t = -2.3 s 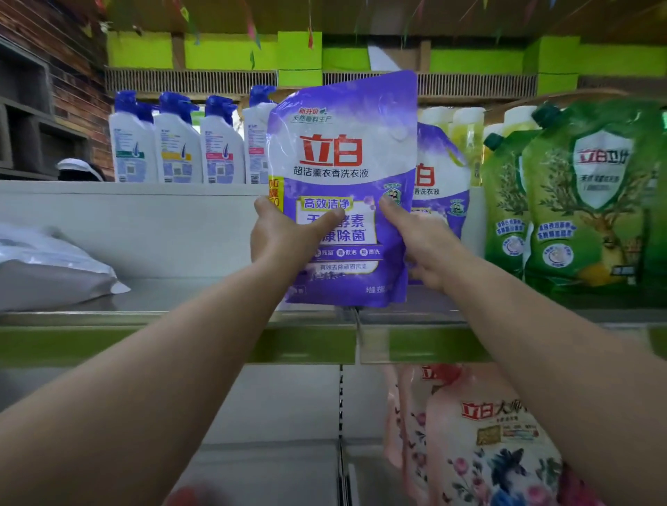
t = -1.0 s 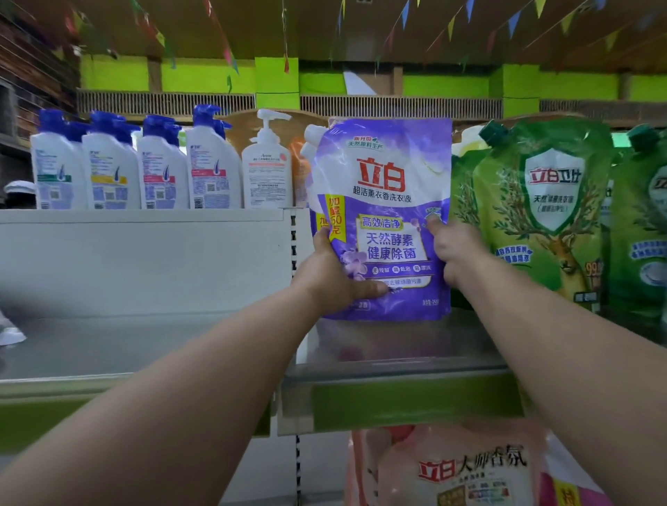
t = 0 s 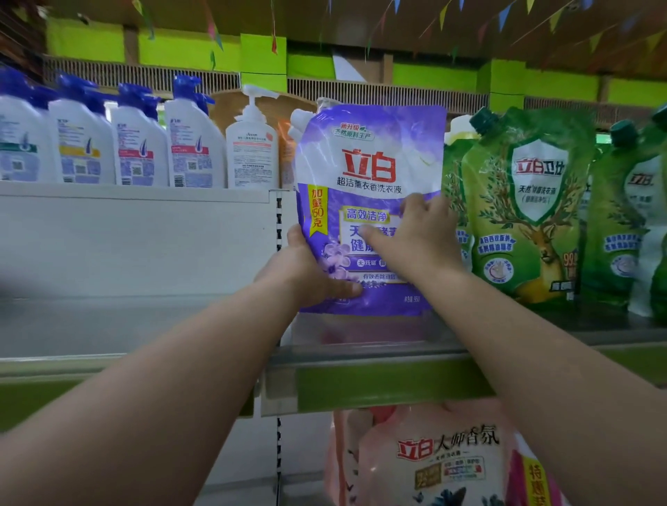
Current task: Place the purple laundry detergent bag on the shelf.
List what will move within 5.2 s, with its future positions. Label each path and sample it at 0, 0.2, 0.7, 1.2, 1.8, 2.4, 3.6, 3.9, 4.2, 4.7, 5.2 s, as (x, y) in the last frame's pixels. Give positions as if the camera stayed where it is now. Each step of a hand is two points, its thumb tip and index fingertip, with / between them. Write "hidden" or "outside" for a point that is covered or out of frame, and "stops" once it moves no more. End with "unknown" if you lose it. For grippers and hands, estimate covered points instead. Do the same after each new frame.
purple laundry detergent pouch: (370, 210) (371, 210) (368, 210) (373, 207) (347, 217) stops
left hand: (362, 282)/(302, 224) (359, 286)/(303, 232) (365, 292)/(303, 239) (338, 293)/(300, 275) (167, 277)/(134, 286) outside outside outside outside outside outside
right hand: (363, 223)/(405, 205) (346, 251)/(404, 209) (340, 275)/(397, 209) (340, 277)/(393, 218) (210, 262)/(244, 234) (73, 292)/(127, 258) (78, 301)/(128, 270) (77, 298)/(128, 268) (53, 275)/(126, 246) outside/(53, 197) outside

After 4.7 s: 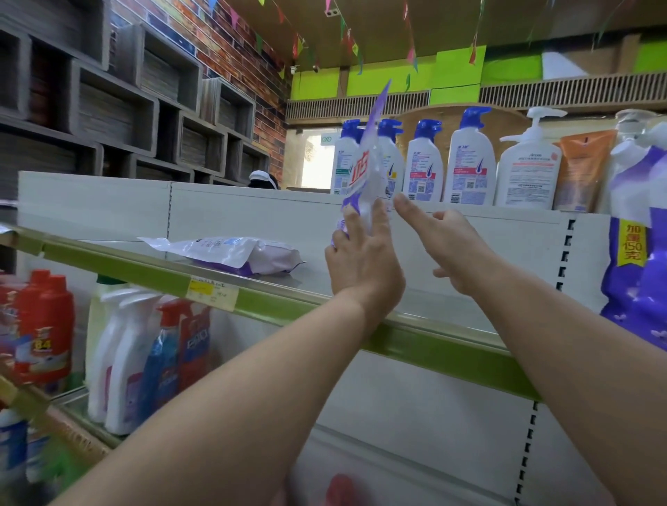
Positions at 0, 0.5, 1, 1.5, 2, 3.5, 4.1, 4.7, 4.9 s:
purple laundry detergent pouch: (364, 190) (381, 195) (427, 212) (496, 220) (483, 215) outside outside outside outside
left hand: (389, 255)/(372, 191) (392, 265)/(395, 253) (389, 218)/(351, 205) (476, 232)/(438, 225) (473, 248)/(460, 243) outside outside outside outside
right hand: (393, 186)/(419, 211) (350, 214)/(373, 215) (428, 224)/(432, 223) (532, 236)/(516, 232) (533, 234)/(522, 245) outside outside outside outside

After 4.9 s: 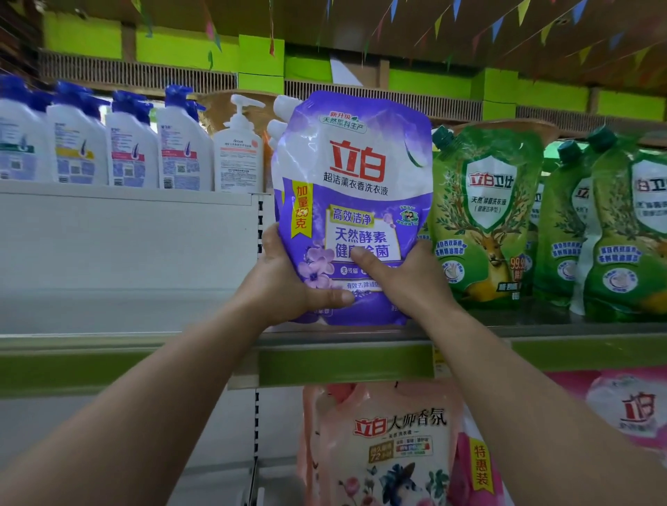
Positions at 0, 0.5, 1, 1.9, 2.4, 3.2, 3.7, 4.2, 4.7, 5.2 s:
purple laundry detergent pouch: (352, 209) (349, 208) (339, 207) (341, 202) (344, 210) (344, 210) (344, 210) hidden hidden hidden
left hand: (350, 291)/(294, 224) (368, 308)/(315, 195) (363, 308)/(313, 200) (354, 305)/(292, 220) (313, 296)/(260, 250) (72, 287)/(28, 265) outside outside outside outside
right hand: (351, 249)/(390, 246) (347, 247)/(430, 207) (350, 251)/(428, 215) (366, 263)/(412, 242) (353, 280)/(388, 258) (141, 285)/(186, 259) outside/(6, 245) outside outside outside

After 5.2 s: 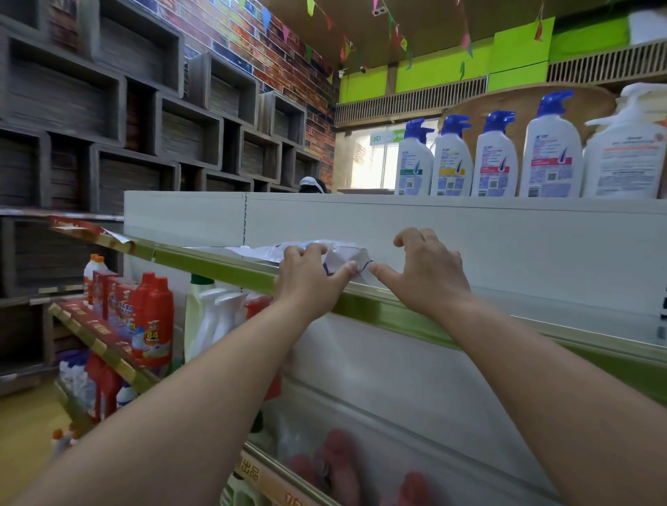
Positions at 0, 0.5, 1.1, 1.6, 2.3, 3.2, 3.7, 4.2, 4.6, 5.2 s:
purple laundry detergent pouch: (307, 254) (307, 254) (307, 254) (307, 254) (300, 254) (315, 241) (321, 224) (339, 220) (345, 217) (349, 212)
left hand: (352, 259)/(322, 245) (303, 242)/(282, 229) (285, 237)/(271, 225) (271, 231)/(258, 223) (289, 235)/(276, 228) (308, 226)/(287, 194) (330, 238)/(325, 229) (329, 224)/(302, 223) (341, 215)/(303, 222) (356, 210)/(326, 207)
right hand: (370, 257)/(394, 238) (323, 243)/(347, 227) (297, 238)/(329, 217) (274, 257)/(298, 220) (286, 250)/(303, 248) (331, 206)/(333, 229) (367, 194)/(361, 217) (385, 199)/(374, 222) (387, 198)/(380, 218) (388, 193)/(390, 221)

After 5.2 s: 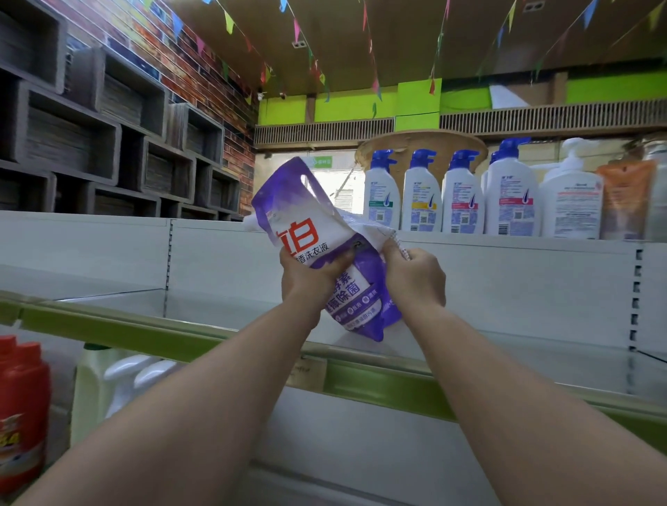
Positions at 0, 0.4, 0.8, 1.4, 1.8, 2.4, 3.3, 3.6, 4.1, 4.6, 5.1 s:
purple laundry detergent pouch: (328, 250) (346, 238) (387, 239) (426, 247) (456, 248) (459, 245) (461, 242) (478, 242) (626, 249) outside outside
left hand: (348, 250)/(302, 244) (369, 240)/(306, 213) (401, 238)/(331, 201) (411, 258)/(342, 230) (440, 270)/(399, 266) (439, 266)/(398, 268) (461, 276)/(389, 270) (486, 291)/(405, 270) (665, 308)/(531, 275) outside/(573, 272) outside/(585, 280)
right hand: (389, 231)/(390, 264) (396, 233)/(413, 222) (421, 225)/(419, 230) (482, 213)/(477, 234) (525, 209)/(526, 252) (529, 222)/(523, 251) (470, 264)/(518, 285) (493, 263)/(540, 284) outside outside outside

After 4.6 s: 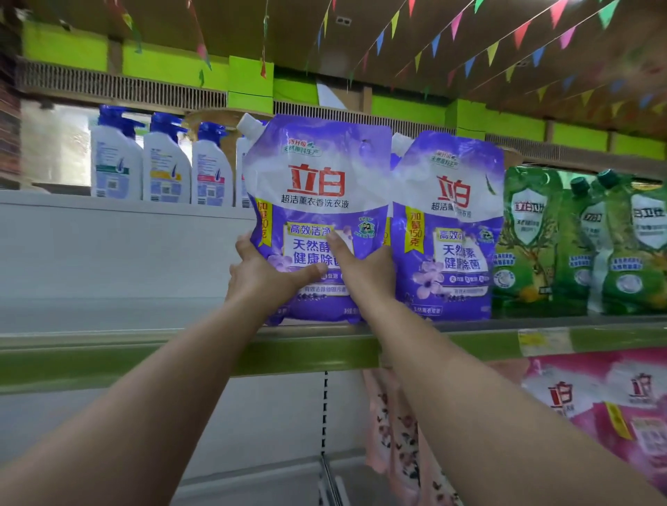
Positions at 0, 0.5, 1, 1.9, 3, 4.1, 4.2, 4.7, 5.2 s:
left hand: (325, 262)/(256, 235) (318, 262)/(260, 241) (316, 247)/(258, 235) (313, 252)/(277, 210) (476, 278)/(437, 220) (471, 238)/(444, 190) (470, 239)/(444, 191) (466, 238)/(435, 192) (457, 245)/(414, 201)
right hand: (329, 230)/(369, 243) (326, 236)/(362, 245) (325, 234)/(364, 245) (335, 250)/(371, 233) (477, 240)/(473, 255) (480, 241)/(472, 243) (480, 242)/(472, 243) (493, 239)/(478, 248) (499, 241)/(488, 259)

